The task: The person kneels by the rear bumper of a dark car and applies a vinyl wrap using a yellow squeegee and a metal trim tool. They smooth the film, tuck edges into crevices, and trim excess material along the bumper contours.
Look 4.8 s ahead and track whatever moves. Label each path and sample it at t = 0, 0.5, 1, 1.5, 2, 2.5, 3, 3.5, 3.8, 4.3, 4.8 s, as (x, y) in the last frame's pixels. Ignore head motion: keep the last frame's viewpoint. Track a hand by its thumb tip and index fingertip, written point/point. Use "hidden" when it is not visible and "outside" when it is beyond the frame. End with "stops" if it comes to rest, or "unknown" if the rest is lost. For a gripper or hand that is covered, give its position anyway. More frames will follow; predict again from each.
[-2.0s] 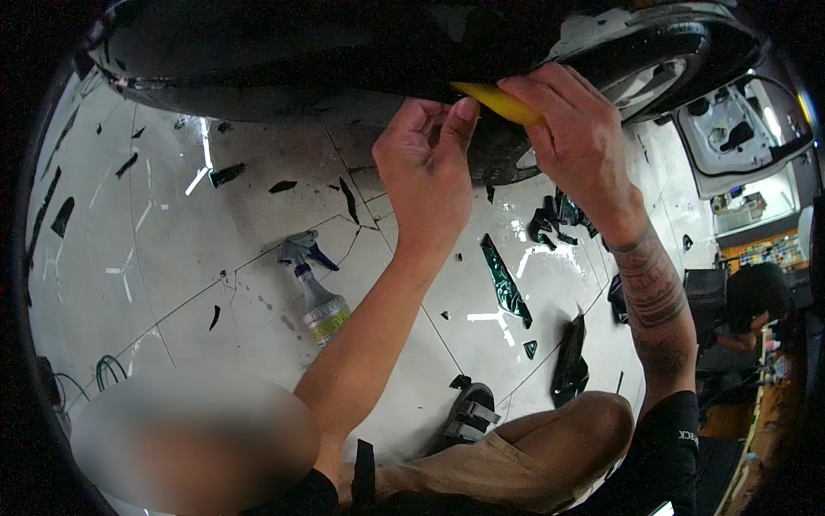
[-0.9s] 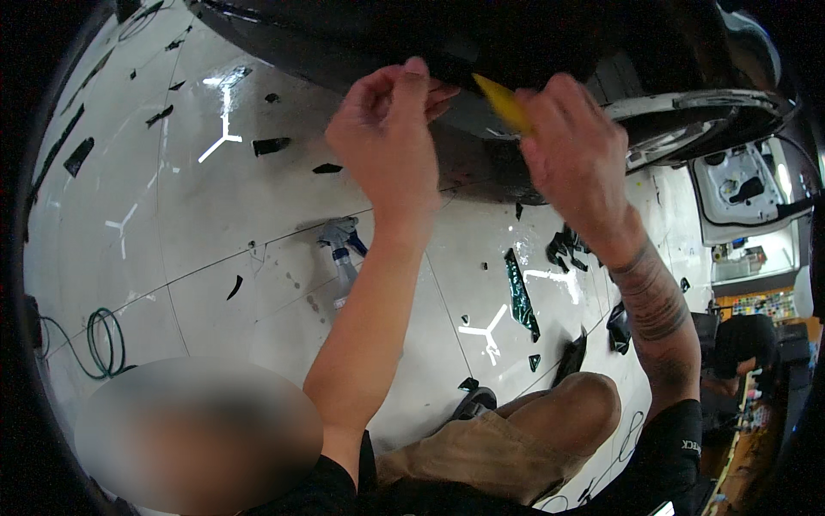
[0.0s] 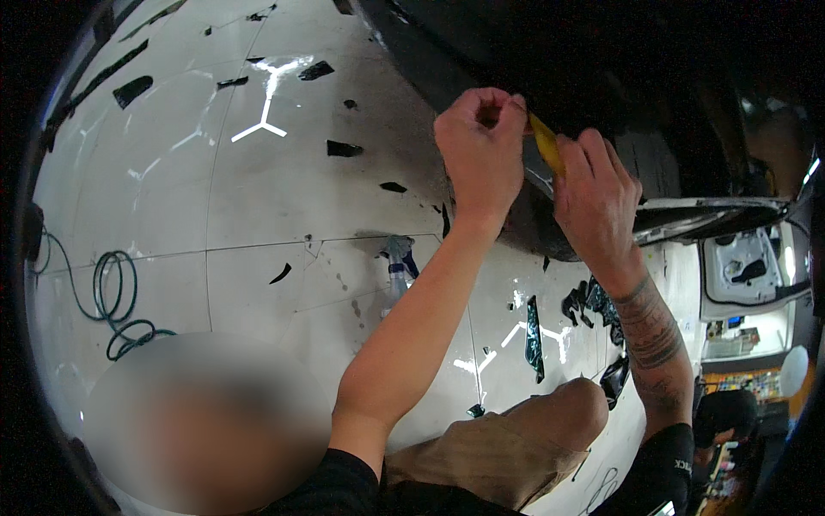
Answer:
yellow squeegee: (547, 144) (548, 118) (467, 91) (404, 18) outside outside outside (192, 252) (250, 281) (181, 315) (125, 346)
left hand: (519, 99)/(513, 103) (485, 69)/(488, 79) (394, 97)/(406, 95) (425, 6)/outside outside outside outside (198, 197)/(236, 220) (273, 212)/(304, 244) (115, 270)/(151, 283) (140, 171)/(175, 184)
right hand: (564, 163)/(564, 147) (559, 149)/(557, 120) (502, 114)/(498, 87) (466, 146)/(418, 45) unknown

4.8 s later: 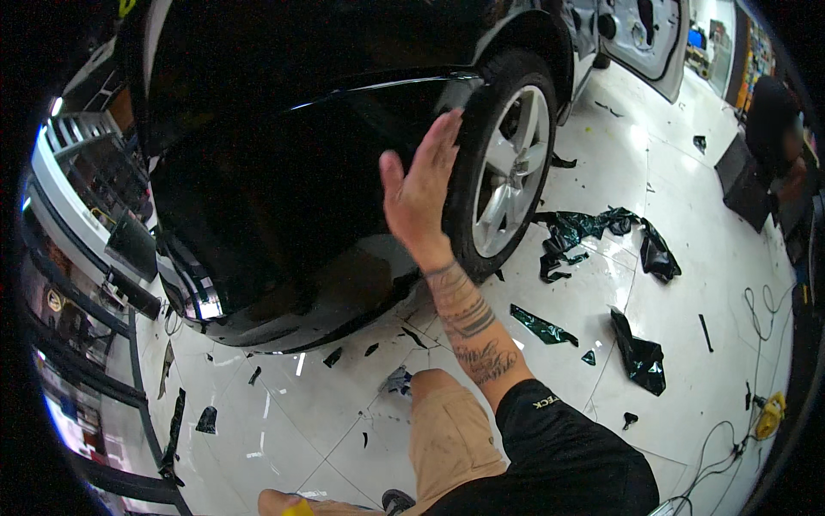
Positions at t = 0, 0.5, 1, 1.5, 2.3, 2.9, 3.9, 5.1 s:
yellow squeegee: (299, 508) (436, 167) (513, 92) (458, 103) (462, 82) (486, 93) outside hidden
left hand: (263, 460)/(277, 453) (405, 198)/(407, 134) (377, 167)/(402, 127) (395, 144)/(429, 96) (429, 108)/(438, 72) (430, 102)/(452, 57) outside (340, 502)/(345, 505)
right hand: (383, 158)/(444, 114) (436, 185)/(440, 152) (512, 85)/(513, 75) (463, 111)/(458, 86) (474, 92)/(455, 74) (460, 119)/(448, 100) (458, 503)/(435, 474) (399, 292)/(420, 288)

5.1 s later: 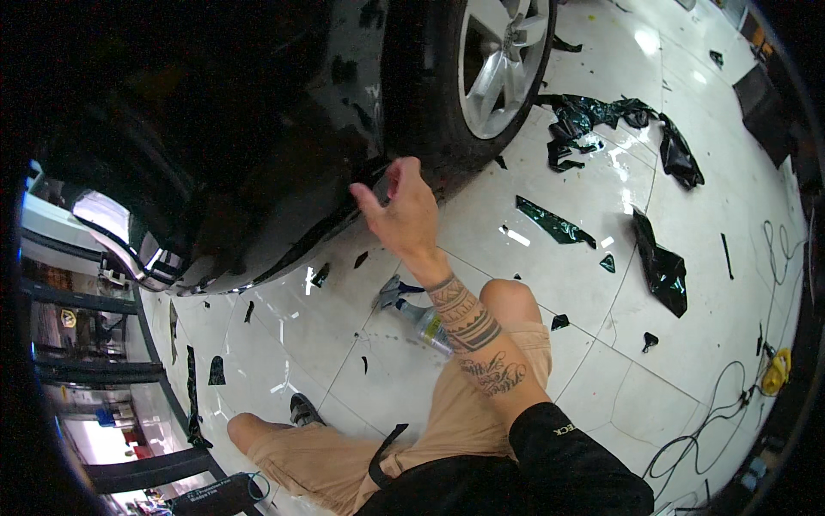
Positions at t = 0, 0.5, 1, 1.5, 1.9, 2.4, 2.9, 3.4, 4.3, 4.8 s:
slim metal trim knife: hidden hidden hidden (491, 296) (456, 236) (419, 202) (396, 174) (385, 184) (349, 221) (365, 229)
left hand: (342, 444)/(348, 445) (350, 459)/(356, 462) (244, 427)/(245, 426) (367, 215)/(363, 199) (390, 211)/(380, 201) (349, 212)/(356, 213) (336, 218)/(338, 221) (335, 213)/(336, 220) (340, 222)/(336, 220) (326, 226)/(328, 226)
right hand: (370, 183)/(398, 175) (394, 189)/(395, 192) outside (496, 338)/(481, 316) (471, 271)/(457, 240) (449, 206)/(434, 198) (431, 176)/(399, 169) (416, 193)/(399, 183) (360, 228)/(336, 212) (394, 228)/(341, 207)

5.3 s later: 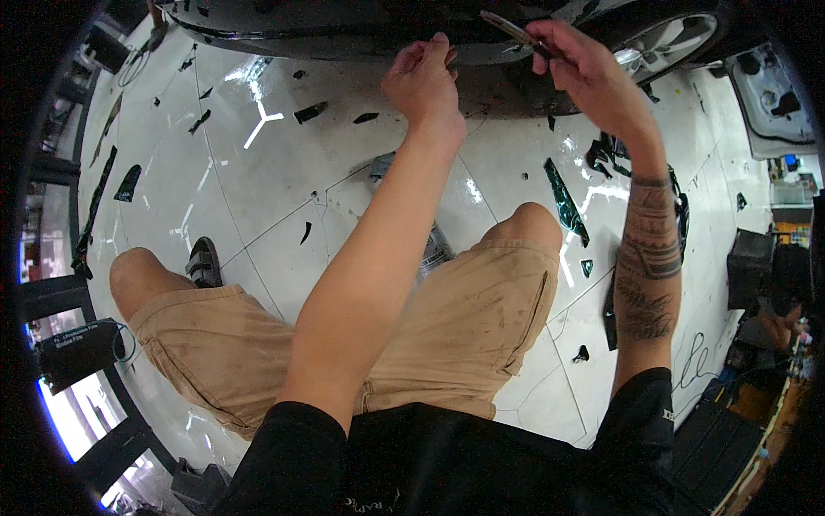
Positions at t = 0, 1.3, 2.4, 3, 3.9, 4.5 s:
slim metal trim knife: (518, 34) (476, 29) (498, 38) (510, 55) (551, 122) (532, 105)
left hand: (442, 36)/(435, 45) (439, 41)/(440, 42) (443, 43)/(438, 48) (441, 42)/(435, 44) (423, 121)/(426, 131) (435, 59)/(425, 72)
right hand: (546, 61)/(525, 33) (500, 32)/(509, 31) (523, 40)/(542, 43) (526, 69)/(545, 82) (544, 125)/(562, 142) (533, 121)/(518, 133)

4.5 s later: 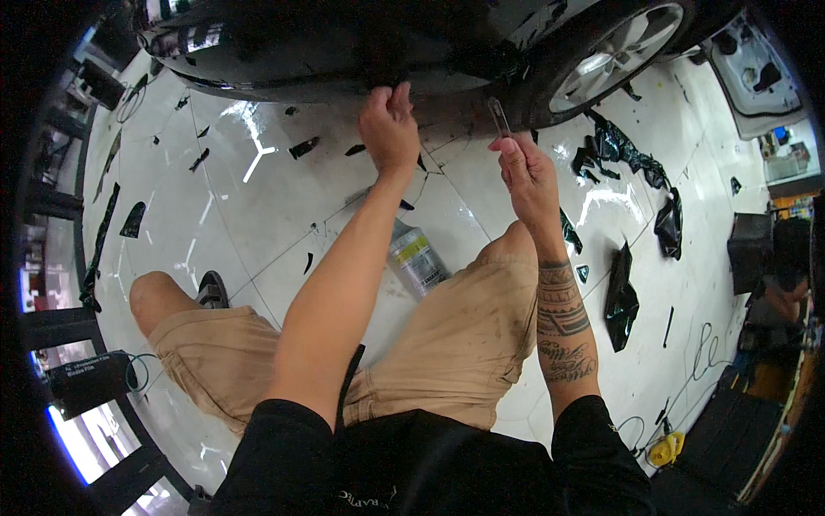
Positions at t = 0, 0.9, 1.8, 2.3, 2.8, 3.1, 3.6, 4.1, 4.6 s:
yellow squeegee: hidden hidden hidden hidden (235, 276) (427, 91) (470, 68) (457, 91) (485, 100)
slim metal trim knife: (500, 124) outside stops
left hand: (406, 91)/(399, 104) (164, 289)/(173, 295) (248, 385)/(245, 387) (244, 385)/(237, 380) (198, 233)/(211, 216) (507, 59)/(527, 75) (525, 59)/(537, 72) outside (248, 112)/(290, 77)
right hand: (499, 140)/(489, 153) (726, 305)/(718, 293) (509, 78)/(495, 83) (516, 98)/(508, 99) (230, 265)/(233, 246) (422, 85)/(433, 76) (468, 57)/(475, 62) (468, 79)/(455, 83) (493, 90)/(485, 92)

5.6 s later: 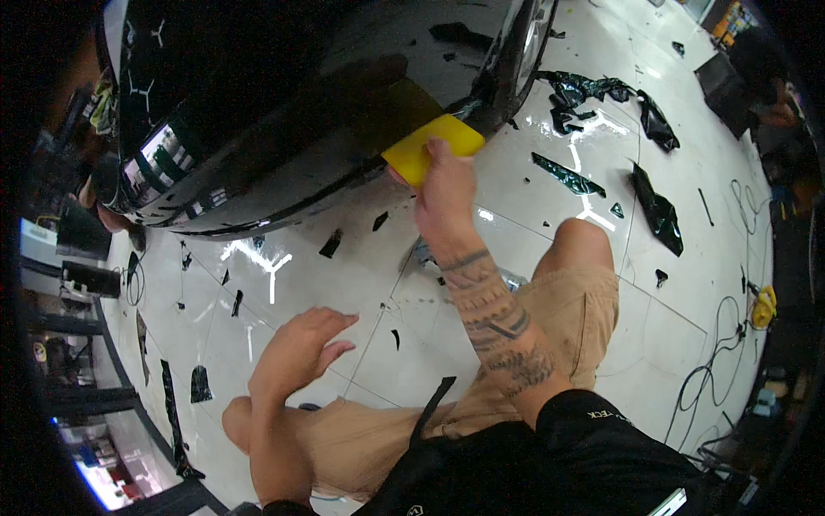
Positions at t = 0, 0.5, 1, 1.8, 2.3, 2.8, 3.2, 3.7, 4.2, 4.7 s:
yellow squeegee: (432, 148) (404, 188) (268, 300) (139, 216) (148, 217) (140, 209) (142, 207) (148, 228) (166, 226) (172, 210)
slim metal trim knife: (670, 502) (670, 502) (670, 502) (477, 331) (409, 265) (511, 91) (519, 108) (559, 141) (462, 127) (414, 90)
left hand: (351, 348)/(355, 321) (270, 356)/(273, 341) (219, 344)/(211, 295) (156, 203)/(110, 187) (160, 207)/(116, 186) (142, 213)/(122, 179) (150, 211)/(114, 182) (158, 220)/(127, 184) (162, 214)/(143, 184) (171, 202)/(139, 176)
right hand: (428, 139)/(421, 140) (391, 180)/(399, 168) (259, 304)/(270, 280) (99, 433)/(84, 411) (190, 337)/(184, 321) (374, 128)/(422, 78) (401, 114)/(432, 75) (320, 188)/(351, 139) (205, 204)/(204, 159) (180, 192)/(180, 149)

